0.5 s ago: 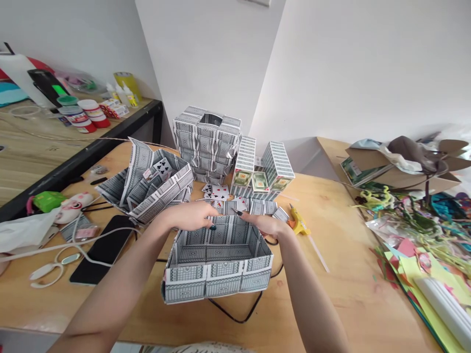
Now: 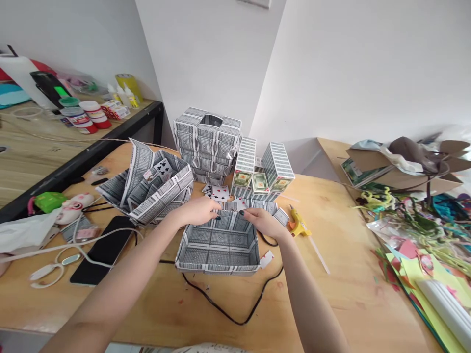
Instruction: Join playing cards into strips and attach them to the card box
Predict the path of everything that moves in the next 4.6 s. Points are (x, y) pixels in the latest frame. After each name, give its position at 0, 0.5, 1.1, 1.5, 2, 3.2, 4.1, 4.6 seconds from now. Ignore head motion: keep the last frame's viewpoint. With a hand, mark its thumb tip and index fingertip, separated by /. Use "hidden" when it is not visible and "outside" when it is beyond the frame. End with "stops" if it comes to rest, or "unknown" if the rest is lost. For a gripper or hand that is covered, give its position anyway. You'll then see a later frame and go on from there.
open playing-card tray: (219, 243) (219, 242) (221, 243) (219, 245) (218, 246) (220, 250) (221, 254) (224, 251)
left hand: (217, 215)/(213, 220) (227, 217)/(233, 217) (227, 215)/(232, 216) (228, 221)/(227, 221) (224, 222)/(228, 220) (221, 220)/(224, 218) (233, 222)/(235, 222) (221, 221)/(223, 222)
right hand: (242, 215)/(237, 221) (244, 218)/(236, 219) (243, 218)/(237, 217) (247, 225)/(239, 225) (243, 220)/(237, 223) (248, 228)/(246, 211) (250, 223)/(243, 215) (285, 223)/(285, 227)

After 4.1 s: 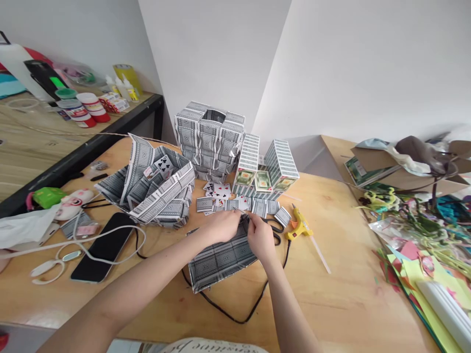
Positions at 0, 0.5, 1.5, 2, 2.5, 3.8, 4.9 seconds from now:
left hand: (235, 221)/(237, 221) (223, 219)/(225, 221) (232, 213)/(239, 207) (232, 212)/(237, 206) (226, 209)/(233, 203) (213, 233)/(218, 222) (219, 229)/(220, 212)
right hand: (252, 222)/(245, 214) (287, 223)/(287, 227) (293, 230)/(301, 233) (294, 230)/(296, 233) (272, 228)/(266, 220) (251, 242)/(262, 224) (241, 239)/(248, 219)

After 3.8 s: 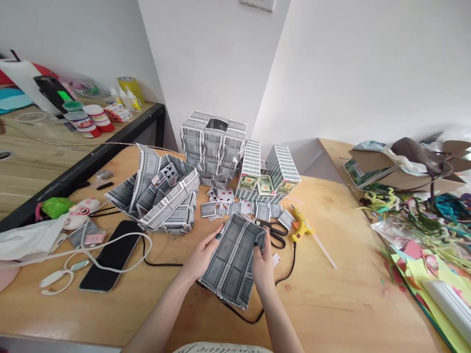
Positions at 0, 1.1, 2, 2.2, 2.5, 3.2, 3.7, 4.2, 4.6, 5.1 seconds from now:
open playing-card tray: (233, 260) (233, 258) (227, 260) (224, 263) (222, 268) stops
yellow hot glue gun: (302, 227) (302, 227) (302, 226) (302, 226) (313, 234) (283, 235) (260, 235) (251, 232) (251, 231) (265, 226)
left hand: (220, 238)/(224, 227) (225, 234)/(225, 217) (211, 238)/(220, 225) (213, 237)/(225, 226) (217, 235)/(231, 229) (236, 220)/(240, 221) (229, 230)/(236, 224) (227, 229)/(234, 229) (227, 228)/(231, 233) (227, 230)/(226, 239)
right hand: (257, 245)/(266, 227) (247, 242)/(253, 223) unknown

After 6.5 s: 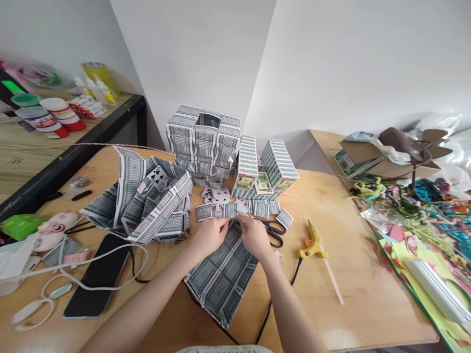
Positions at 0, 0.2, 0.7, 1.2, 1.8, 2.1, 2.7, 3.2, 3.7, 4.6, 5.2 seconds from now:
open playing-card tray: (223, 273) (224, 274) (225, 274) (226, 274) (226, 271) (226, 270) (227, 271) (227, 264) (230, 265) (234, 260) (223, 267)
left hand: (228, 225)/(235, 222) (228, 224)/(236, 223) (230, 228)/(235, 229) (231, 224)/(237, 217) (235, 217)/(238, 216) (234, 217)/(237, 216) (237, 218)/(243, 220) (220, 216)/(224, 213) (220, 222)/(224, 214) (215, 256)/(222, 228) (193, 249)/(200, 230)
right hand: (244, 224)/(234, 219) (243, 224)/(234, 219) (241, 230)/(233, 221) (250, 226)/(246, 217) (309, 247)/(307, 257) (305, 245)/(305, 252) (301, 246)/(304, 250) (281, 243)/(278, 243) (257, 237)/(254, 220) (259, 241)/(261, 227) (268, 251)/(268, 247)

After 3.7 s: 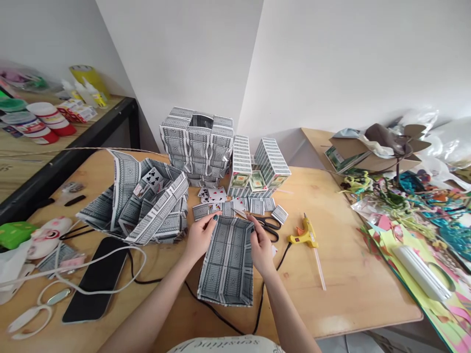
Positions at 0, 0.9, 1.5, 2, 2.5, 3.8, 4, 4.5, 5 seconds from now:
yellow hot glue gun: (307, 234) (307, 234) (307, 234) (307, 234) (307, 234) (301, 223) (310, 220) (256, 227) (237, 230)
left hand: (216, 219)/(221, 212) (213, 253)/(219, 226) (191, 247)/(198, 228) (189, 224)/(207, 220) (203, 223)/(213, 226) (206, 239)/(217, 220) stops
right hand: (253, 232)/(250, 217) (255, 236)/(257, 223) (264, 245)/(264, 242) (250, 229)/(245, 225) (250, 226)/(245, 226) (301, 231)/(302, 235) (297, 233)/(296, 229) (249, 233)/(252, 235) (237, 234)/(247, 234)

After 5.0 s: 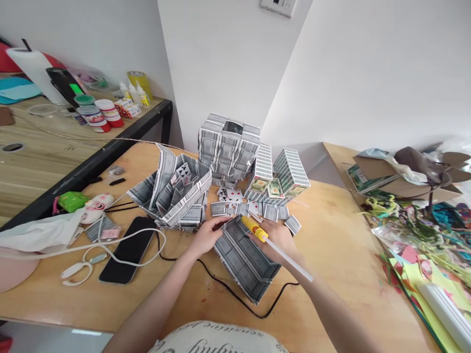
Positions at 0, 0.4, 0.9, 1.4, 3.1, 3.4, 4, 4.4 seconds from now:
yellow hot glue gun: (255, 228) (252, 233) (251, 235) (251, 235) (327, 239) stops
left hand: (221, 233)/(233, 219) (220, 233)/(232, 219) (221, 233)/(233, 220) (221, 233)/(233, 221) (236, 220)/(242, 216) stops

